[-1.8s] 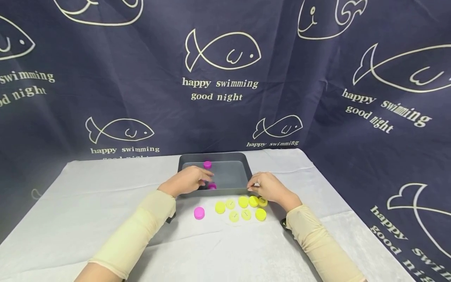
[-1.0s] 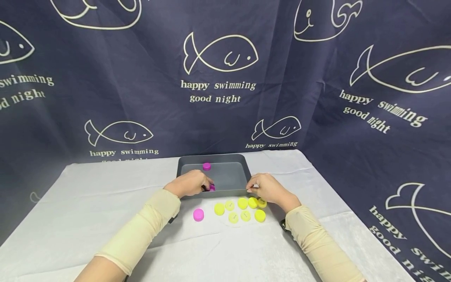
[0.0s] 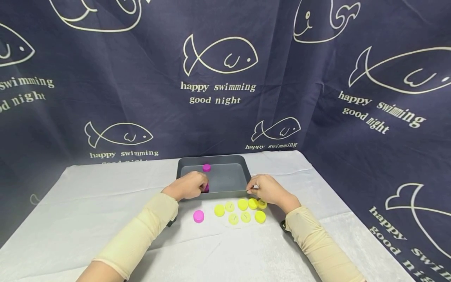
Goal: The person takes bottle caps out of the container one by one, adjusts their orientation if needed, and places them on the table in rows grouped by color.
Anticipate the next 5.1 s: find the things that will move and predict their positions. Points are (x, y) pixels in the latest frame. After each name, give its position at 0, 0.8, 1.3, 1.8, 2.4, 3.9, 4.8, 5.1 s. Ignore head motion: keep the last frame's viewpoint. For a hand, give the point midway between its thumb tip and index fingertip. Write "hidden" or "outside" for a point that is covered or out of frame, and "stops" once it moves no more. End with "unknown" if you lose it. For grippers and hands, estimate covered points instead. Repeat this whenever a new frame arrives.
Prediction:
pink bottle cap: (206, 188) (203, 186) (199, 188) (189, 191) (185, 203) (184, 216) stops
left hand: (203, 189) (210, 185) (207, 191) (197, 197) (188, 209) (186, 222) (197, 185) (202, 177)

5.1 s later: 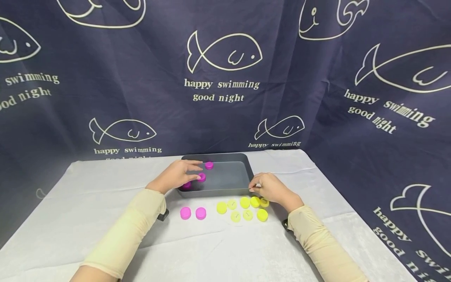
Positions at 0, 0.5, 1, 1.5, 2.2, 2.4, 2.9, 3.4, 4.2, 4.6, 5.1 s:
pink bottle cap: (202, 177) (202, 177) (201, 178) (204, 180) (204, 177) (202, 174) (183, 179) (172, 202) (172, 213) stops
left hand: (205, 175) (209, 178) (207, 182) (209, 183) (209, 176) (207, 175) (190, 181) (175, 205) (177, 219) (177, 218) (178, 215)

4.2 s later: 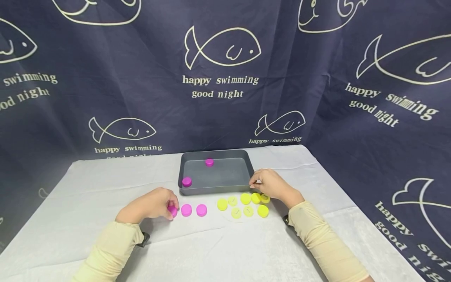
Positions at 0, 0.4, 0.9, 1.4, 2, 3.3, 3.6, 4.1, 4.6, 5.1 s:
pink bottle cap: (187, 181) (187, 181) (187, 181) (187, 181) (187, 181) (187, 181) (187, 182) (186, 179) (200, 191) (203, 214)
left hand: (178, 216) (177, 216) (178, 213) (184, 185) (195, 174) (195, 185) (194, 185) (195, 181) (210, 195) (212, 221)

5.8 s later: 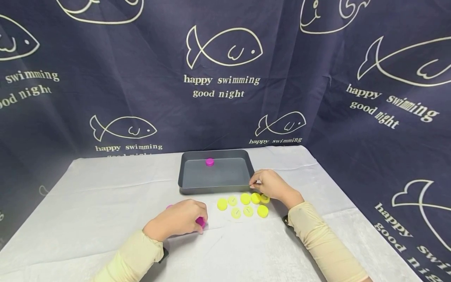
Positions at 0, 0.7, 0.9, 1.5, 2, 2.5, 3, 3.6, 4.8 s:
left hand: (207, 230) (207, 230) (208, 231) (215, 188) (222, 157) (218, 159) (216, 166) (214, 169) (207, 167)

